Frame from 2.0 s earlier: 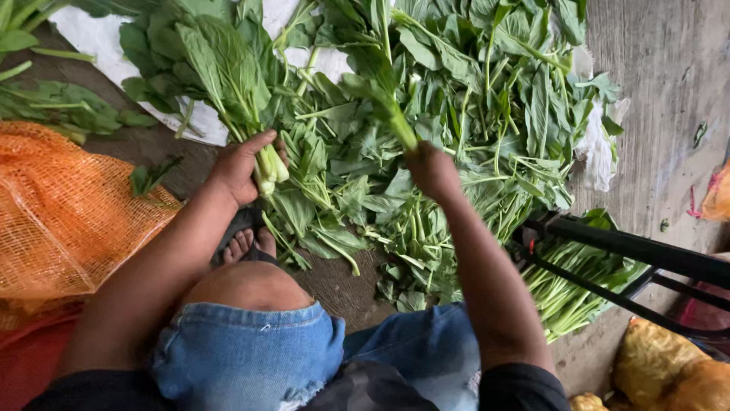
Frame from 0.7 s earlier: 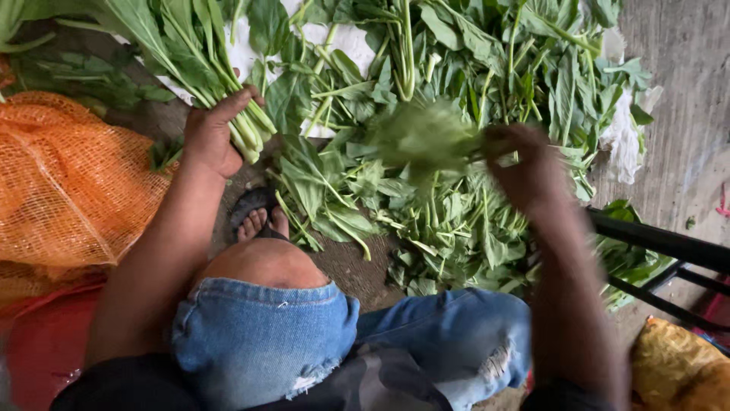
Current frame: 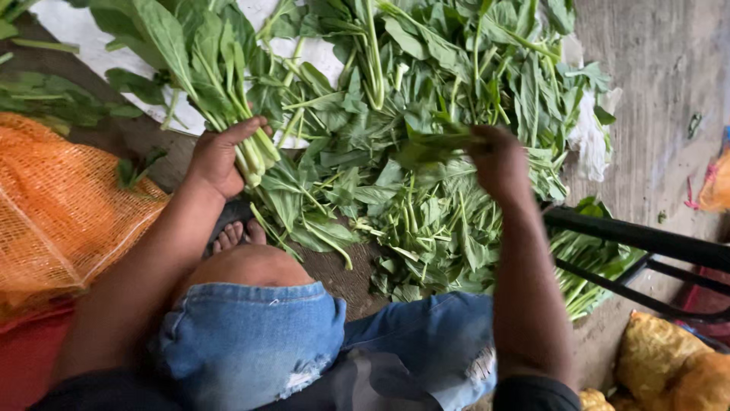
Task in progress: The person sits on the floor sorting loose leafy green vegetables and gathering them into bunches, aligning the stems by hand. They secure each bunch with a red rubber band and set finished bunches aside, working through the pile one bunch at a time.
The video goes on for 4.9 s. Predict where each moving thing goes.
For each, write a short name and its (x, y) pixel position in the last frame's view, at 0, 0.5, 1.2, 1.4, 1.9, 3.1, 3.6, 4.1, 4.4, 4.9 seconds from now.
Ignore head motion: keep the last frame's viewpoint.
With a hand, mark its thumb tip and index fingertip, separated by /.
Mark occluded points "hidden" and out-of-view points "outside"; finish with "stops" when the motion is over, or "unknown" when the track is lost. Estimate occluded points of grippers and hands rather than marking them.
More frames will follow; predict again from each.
bunch of leafy greens: (214, 82) (229, 89) (253, 100) (257, 103) (228, 99) (229, 89) (244, 102) (246, 95) (242, 97) (305, 103)
left hand: (254, 123)/(252, 110) (260, 122)/(261, 109) (269, 129)/(283, 127) (269, 134)/(285, 129) (252, 140)/(259, 125) (255, 120)/(267, 115) (266, 136)/(281, 137) (262, 135)/(276, 127) (260, 144)/(278, 136) (317, 150)/(320, 161)
right hand: (475, 141)/(473, 125) (516, 142)/(516, 136) (286, 160)/(295, 143) (299, 152)/(309, 141) (366, 96)/(388, 80) (316, 140)/(316, 113) (301, 176)/(304, 139) (307, 164)/(309, 144) (284, 162)/(285, 146) (334, 189)/(331, 157)

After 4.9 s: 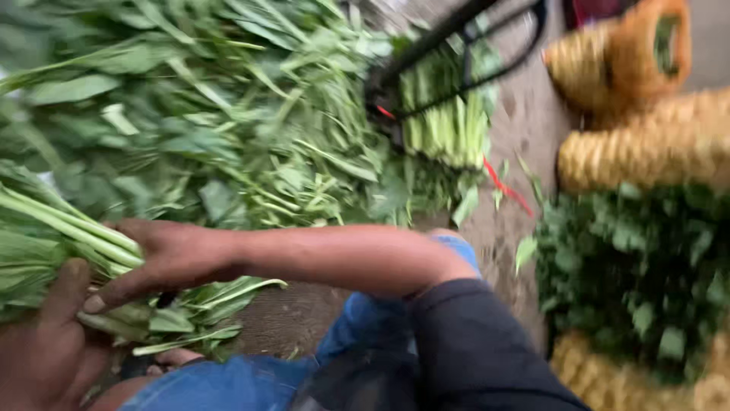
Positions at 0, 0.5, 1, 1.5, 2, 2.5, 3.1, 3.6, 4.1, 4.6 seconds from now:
bunch of leafy greens: (46, 240) (395, 209) (481, 104) (415, 117) (420, 124) (417, 125) (425, 120) (416, 103) hidden hidden
left hand: (81, 275)/(113, 268) (437, 243)/(422, 238) (531, 124)/(507, 112) (429, 141)/(428, 120) (431, 150)/(436, 126) (435, 155)/(429, 128) (446, 152)/(450, 123) (319, 184)/(306, 154) outside outside
right hand: (104, 305)/(102, 265) (482, 263)/(449, 232) (520, 142)/(513, 124) (444, 152)/(445, 140) (438, 152)/(440, 146) (441, 156)/(446, 155) (467, 124)/(477, 121) (447, 111)/(456, 106) (356, 97)/(358, 84) (87, 285)/(90, 271)

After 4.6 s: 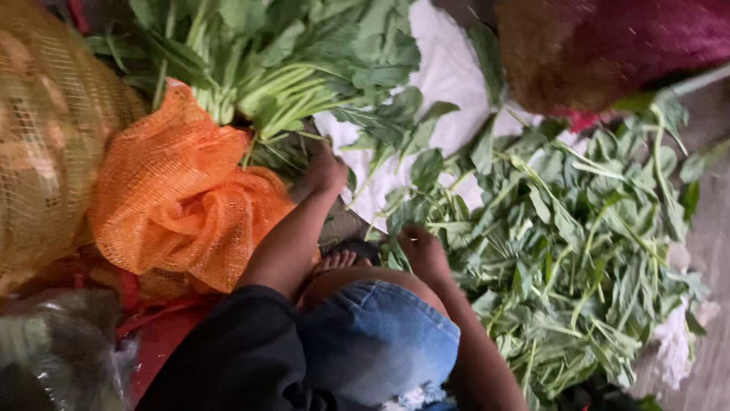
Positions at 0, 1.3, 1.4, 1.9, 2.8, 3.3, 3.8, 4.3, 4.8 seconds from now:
large bundle of leafy greens: (279, 57) (334, 85) (352, 95) (615, 138) (608, 313) stops
bunch of long-stemmed leafy greens: hidden hidden hidden hidden (487, 243) (470, 229) (477, 237) (480, 244) (501, 253)
left hand: (344, 148)/(327, 134) (336, 105)/(317, 77) (348, 115)/(331, 76) (580, 223)/(610, 101) (457, 222)/(460, 207) (391, 265)/(402, 257) (392, 278)/(395, 265) (434, 285)/(433, 284) (459, 278)/(449, 289)
right hand: (401, 239)/(405, 232) (359, 115)/(348, 103) (380, 124)/(365, 112) (701, 225)/(682, 186) (497, 314)/(499, 311) (420, 273)/(452, 278) (452, 299)/(459, 291) (444, 309)/(457, 284) (467, 316)/(469, 295)

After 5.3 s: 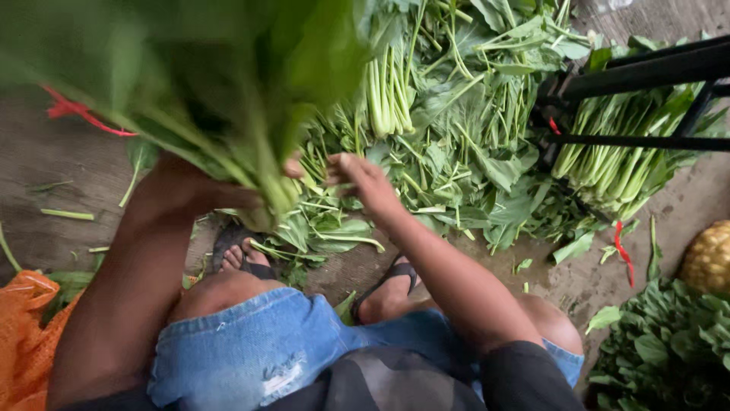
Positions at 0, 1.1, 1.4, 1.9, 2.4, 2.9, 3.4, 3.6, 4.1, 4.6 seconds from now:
bunch of long-stemmed leafy greens: (222, 97) (138, 126) (167, 141) (107, 157) (142, 155) (142, 158) (146, 155) (142, 150) (127, 140) (152, 116)
thin-stemmed sprig of greens: hidden (277, 137) (277, 137) (277, 137) (288, 137) (281, 136) (279, 140) (283, 129) (347, 102) hidden
left hand: (252, 192)/(269, 138) (194, 171)/(215, 153) (210, 176)/(239, 161) (151, 187)/(173, 167) (173, 184)/(194, 168) (175, 187)/(200, 173) (181, 187)/(205, 174) (177, 188)/(202, 173) (166, 180)/(191, 163) (189, 149)/(211, 133)
right hand: (340, 162)/(334, 158) (586, 48)/(558, 27) (240, 201)/(251, 190) (332, 182)/(350, 152) (327, 177)/(330, 156) (316, 174)/(329, 156) (301, 178)/(315, 156) (317, 178)/(329, 150) (501, 127)/(481, 68) (541, 41)/outside

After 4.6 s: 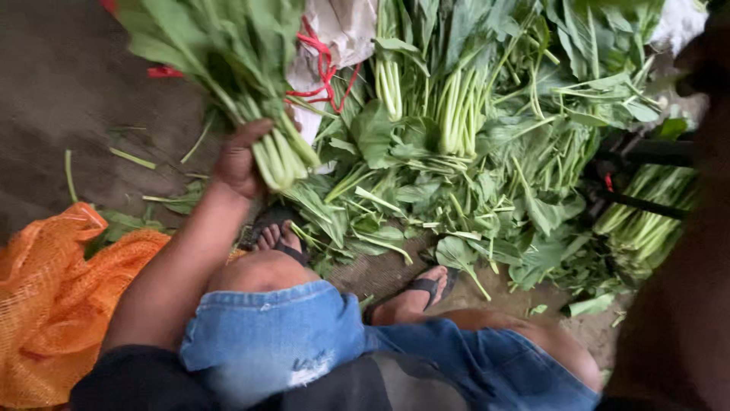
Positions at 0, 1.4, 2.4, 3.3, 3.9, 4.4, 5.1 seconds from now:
bunch of long-stemmed leafy greens: (240, 86) (238, 104) (246, 116) (242, 116) (257, 112) (269, 116) (221, 92)
left hand: (264, 124)/(286, 114) (241, 140)/(261, 146) (252, 142)/(273, 144) (245, 146)/(267, 143) (265, 140)/(290, 140) (284, 149)/(305, 150) (229, 140)/(257, 128)
right hand: (646, 107)/(698, 39) (473, 180)/(485, 166) (434, 195)/(446, 195) (325, 191)/(340, 194) (633, 170)/(614, 154) (314, 178)/(316, 153) (382, 116)/(408, 84)

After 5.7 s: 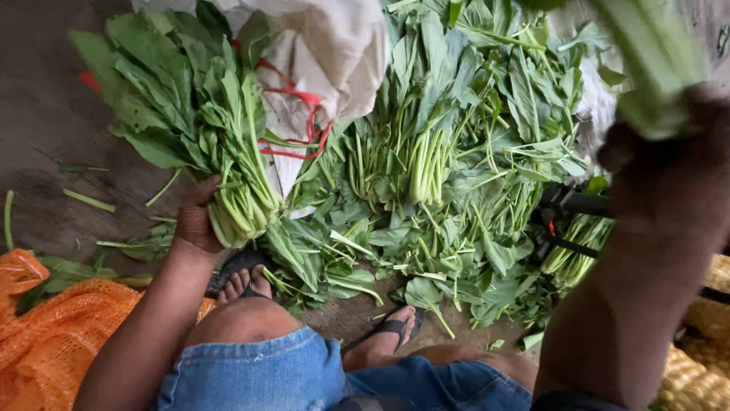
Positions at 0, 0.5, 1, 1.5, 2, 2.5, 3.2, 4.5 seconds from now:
bunch of long-stemmed leafy greens: (211, 137) (224, 137) (238, 147) (202, 146) (202, 150) (217, 147) (221, 152) (233, 122)
thick pale stalk of greens: (644, 51) (250, 114) (260, 129) (217, 157) (216, 167) (226, 163) (237, 166) (259, 135)
handful of pale-stemmed greens: (431, 154) (431, 154) (431, 154) (431, 154) (434, 144) (490, 124) (437, 133) (410, 115)
left hand: (218, 177)/(247, 163) (244, 176)/(267, 173) (256, 182)/(278, 183) (208, 189)/(239, 189) (195, 196)/(224, 193) (205, 193)/(232, 188) (206, 199)/(234, 190) (243, 167)/(272, 156)
right hand: (650, 104)/(628, 102) (292, 203)/(301, 166) (294, 223)/(300, 194) (357, 202)/(356, 182) (409, 193)/(448, 169) (497, 189)/(487, 166) (403, 198)/(453, 166) (387, 204)/(395, 176)

